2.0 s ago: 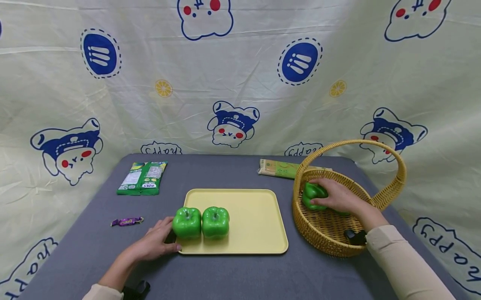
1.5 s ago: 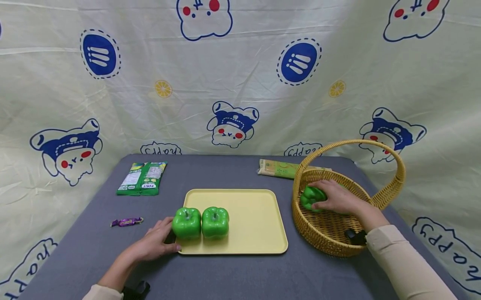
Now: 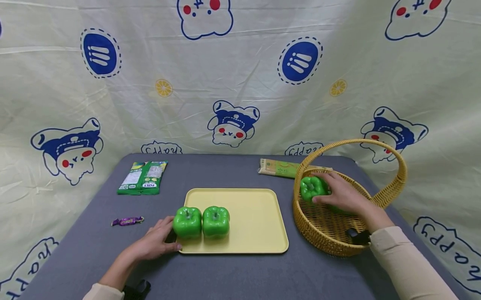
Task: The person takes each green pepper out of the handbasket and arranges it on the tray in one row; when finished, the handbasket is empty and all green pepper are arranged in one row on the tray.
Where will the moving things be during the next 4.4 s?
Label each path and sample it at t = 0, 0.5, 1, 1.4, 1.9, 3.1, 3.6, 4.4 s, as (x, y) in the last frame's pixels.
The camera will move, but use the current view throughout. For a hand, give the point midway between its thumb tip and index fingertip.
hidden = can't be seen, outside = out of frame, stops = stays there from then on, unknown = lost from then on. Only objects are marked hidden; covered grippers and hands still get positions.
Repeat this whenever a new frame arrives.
green bell pepper: (313, 189) (315, 182) (319, 181) (319, 185) (314, 195) (273, 213) (258, 216) (245, 220)
right hand: (318, 186) (322, 180) (328, 180) (329, 184) (325, 194) (284, 211) (268, 213) (256, 215)

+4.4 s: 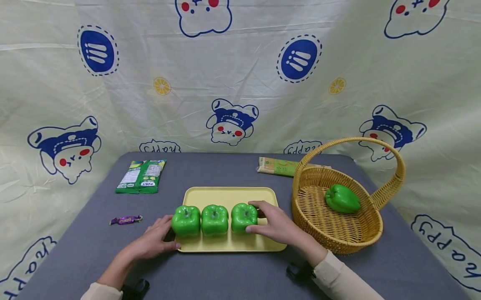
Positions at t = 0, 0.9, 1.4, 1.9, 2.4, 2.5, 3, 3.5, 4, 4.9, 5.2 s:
right hand: (255, 214) (253, 214) (255, 213) (263, 206) (281, 197) (284, 195) (307, 186) (323, 183) (337, 178) (348, 172) (346, 172)

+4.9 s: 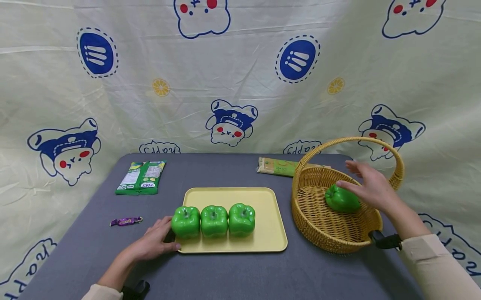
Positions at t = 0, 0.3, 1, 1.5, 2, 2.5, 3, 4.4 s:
green bell pepper: (343, 198) (343, 198) (343, 198) (343, 198) (343, 199) (342, 199) (342, 199) (329, 188)
right hand: (347, 171) (346, 172) (340, 174) (337, 179) (335, 186) (335, 190) (335, 193) (330, 182)

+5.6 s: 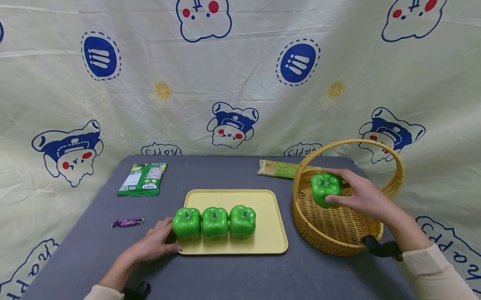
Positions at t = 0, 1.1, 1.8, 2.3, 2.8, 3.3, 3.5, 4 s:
green bell pepper: (326, 190) (300, 206) (281, 217) (275, 220) (272, 220) stops
right hand: (332, 183) (308, 201) (288, 212) (283, 215) (279, 215) stops

